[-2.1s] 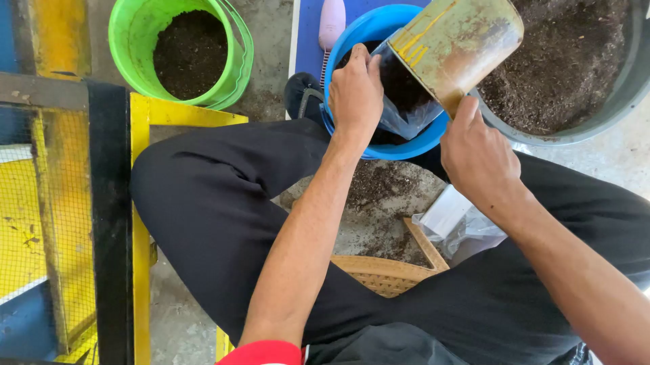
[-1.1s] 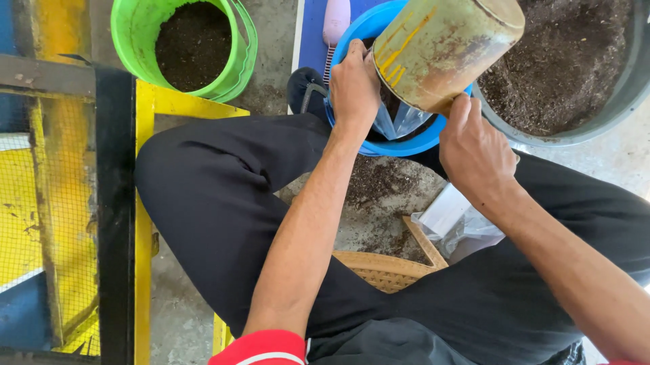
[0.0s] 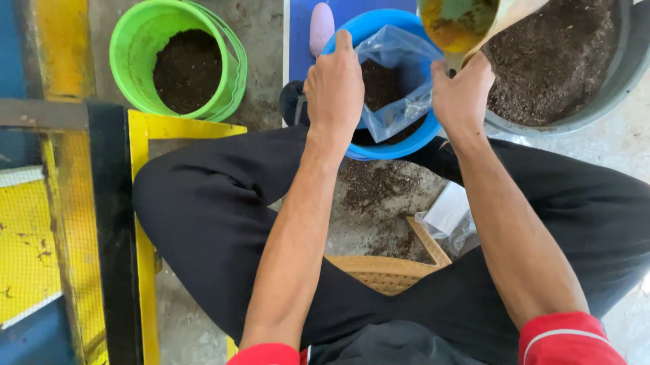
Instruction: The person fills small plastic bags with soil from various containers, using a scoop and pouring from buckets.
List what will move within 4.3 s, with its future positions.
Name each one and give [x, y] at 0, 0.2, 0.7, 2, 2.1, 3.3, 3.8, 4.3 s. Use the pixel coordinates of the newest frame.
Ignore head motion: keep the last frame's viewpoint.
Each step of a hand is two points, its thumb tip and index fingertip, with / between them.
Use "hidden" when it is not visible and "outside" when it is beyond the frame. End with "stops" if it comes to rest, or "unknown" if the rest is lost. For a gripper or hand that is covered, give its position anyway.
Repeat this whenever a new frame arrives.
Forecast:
worn yellowish dipper scoop: [472, 20] [479, 14] [477, 16] [503, 14] [505, 14] [619, 37] hidden hidden
clear plastic bag of soil: [391, 83] [393, 88] [390, 91] [405, 85] [406, 85] [442, 78] [382, 81] [294, 58]
left hand: [352, 58]/[344, 50] [351, 57]/[340, 45] [353, 80]/[329, 67] [365, 60]/[357, 68] [364, 60]/[357, 68] outside outside outside
right hand: [435, 66]/[449, 63] [439, 64]/[455, 59] [437, 67]/[449, 59] [454, 66]/[463, 60] [460, 67]/[468, 59] [556, 27]/[586, 16] outside outside

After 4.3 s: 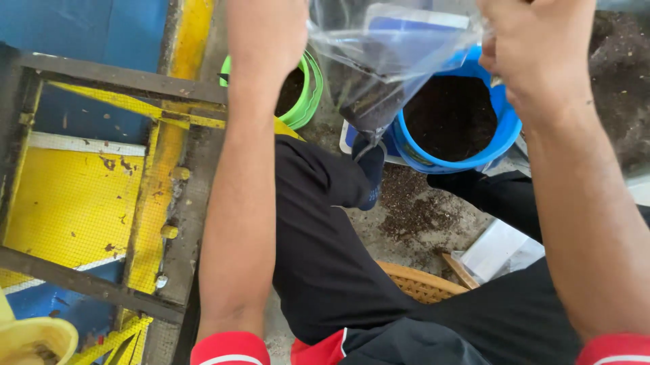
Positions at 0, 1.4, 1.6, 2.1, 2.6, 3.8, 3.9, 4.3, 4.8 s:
worn yellowish dipper scoop: hidden [396, 51] [457, 43] [475, 101] [461, 104] [448, 113] [448, 113] [452, 112] [459, 122]
clear plastic bag of soil: [384, 56] [375, 91] [383, 98] [385, 95] [391, 93] [384, 88] [384, 91] [387, 96] [383, 96]
left hand: outside/[298, 5] [357, 71]/[348, 67] [356, 69]/[348, 70] [358, 66]/[349, 69] [364, 70]/[357, 68] stops
right hand: outside [392, 76]/[408, 56] [440, 59]/[459, 41] [499, 141]/[503, 129] [503, 130]/[494, 123] [374, 136]/[379, 112] [373, 140]/[373, 127] [450, 137]/[464, 116] [469, 148]/[481, 144]

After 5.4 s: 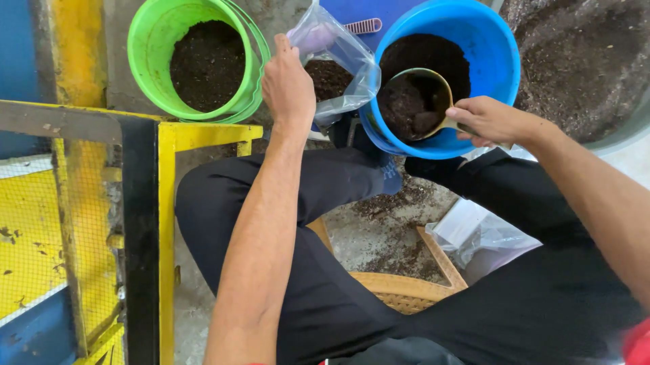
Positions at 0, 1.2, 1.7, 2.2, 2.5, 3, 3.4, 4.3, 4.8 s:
worn yellowish dipper scoop: [416, 103] [460, 52] [383, 22] [368, 20] [355, 29] [351, 37] [352, 41] [474, 67] [433, 79]
clear plastic bag of soil: [335, 69] [333, 65] [323, 69] [327, 77] [329, 81] [330, 94] [332, 102] [333, 70] [332, 73]
right hand: [449, 114]/[454, 127] [477, 117]/[471, 114] [405, 95]/[409, 84] [370, 99]/[385, 78] [365, 108]/[378, 79] [379, 107]/[378, 77] [378, 99]/[378, 71] [464, 143]/[482, 115] [393, 120]/[418, 94]

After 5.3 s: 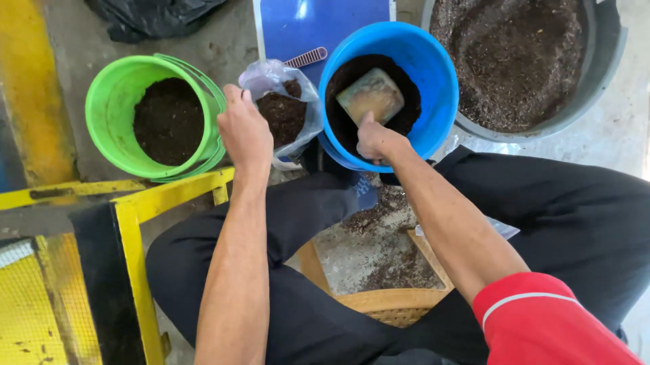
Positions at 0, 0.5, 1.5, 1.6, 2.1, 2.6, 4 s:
worn yellowish dipper scoop: [371, 98] [367, 114] [309, 110] [294, 114] [344, 108] [312, 143] [312, 143]
left hand: [247, 88]/[244, 92] [238, 88]/[236, 92] [237, 81]/[232, 82] [237, 80]/[232, 82] [236, 80]/[233, 79] [236, 82]/[231, 82] [224, 98]/[215, 87]
right hand: [369, 146]/[374, 134] [383, 141]/[389, 128] [403, 132]/[398, 114] [396, 130]/[391, 112] [396, 120]/[409, 122] [290, 79]/[299, 44] [329, 73]/[338, 64]

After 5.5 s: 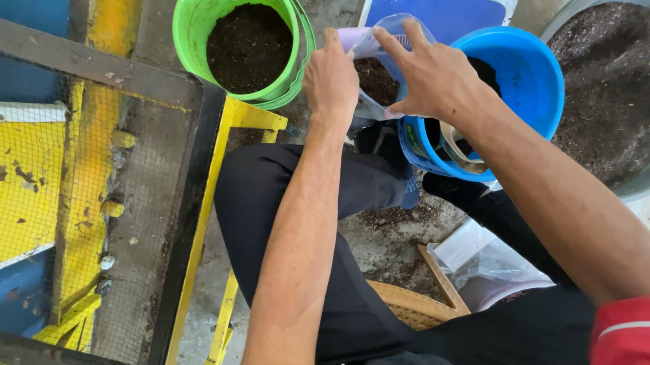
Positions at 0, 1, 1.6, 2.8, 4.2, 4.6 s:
worn yellowish dipper scoop: [459, 144] [459, 107] [457, 110] [462, 46] [424, 50] [444, 47]
clear plastic bag of soil: [378, 69] [417, 66] [402, 72] [383, 88] [389, 107] [392, 98]
left hand: [349, 51]/[334, 39] [363, 52]/[350, 52] [352, 53]/[339, 49] [354, 47]/[343, 46] [348, 52]/[344, 46] [359, 61]/[345, 40]
right hand: [394, 115]/[380, 27] [453, 142]/[454, 142] [486, 144]/[483, 147] [461, 123]/[480, 103] [459, 113]/[459, 91] [471, 119]/[476, 94]

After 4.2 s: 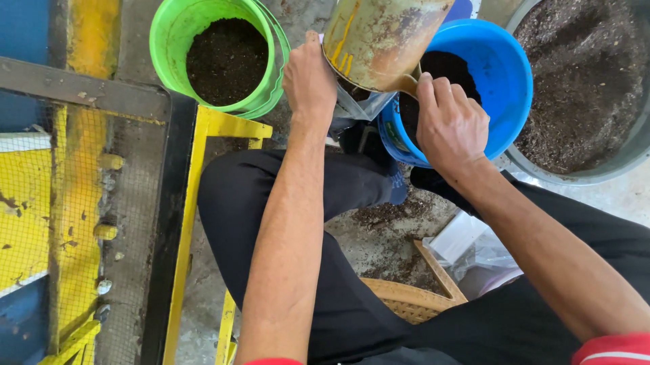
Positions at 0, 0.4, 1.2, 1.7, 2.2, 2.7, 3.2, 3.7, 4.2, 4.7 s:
worn yellowish dipper scoop: [384, 41] [401, 36] [396, 36] [385, 44] [493, 64] [527, 74] [536, 71] [541, 71] [512, 96] [460, 99]
clear plastic bag of soil: [357, 97] [357, 88] [363, 90] [354, 106] [356, 72] [366, 64] stops
left hand: [320, 52]/[316, 46] [331, 60]/[316, 41] [340, 57]/[345, 32] [340, 60]/[312, 43] [328, 53]/[304, 37] [456, 182]/[456, 135] [452, 168]/[427, 131] [449, 171]/[419, 127] [355, 68]/[336, 72] [409, 138]/[385, 113]
right hand: [426, 98]/[423, 77] [438, 103]/[438, 79] [431, 105]/[432, 81] [432, 109]/[432, 85] [496, 130]/[509, 115] [506, 151]/[524, 141] [509, 148]/[527, 141] [513, 142]/[531, 137] [526, 166]/[535, 155] [513, 131]/[506, 109]

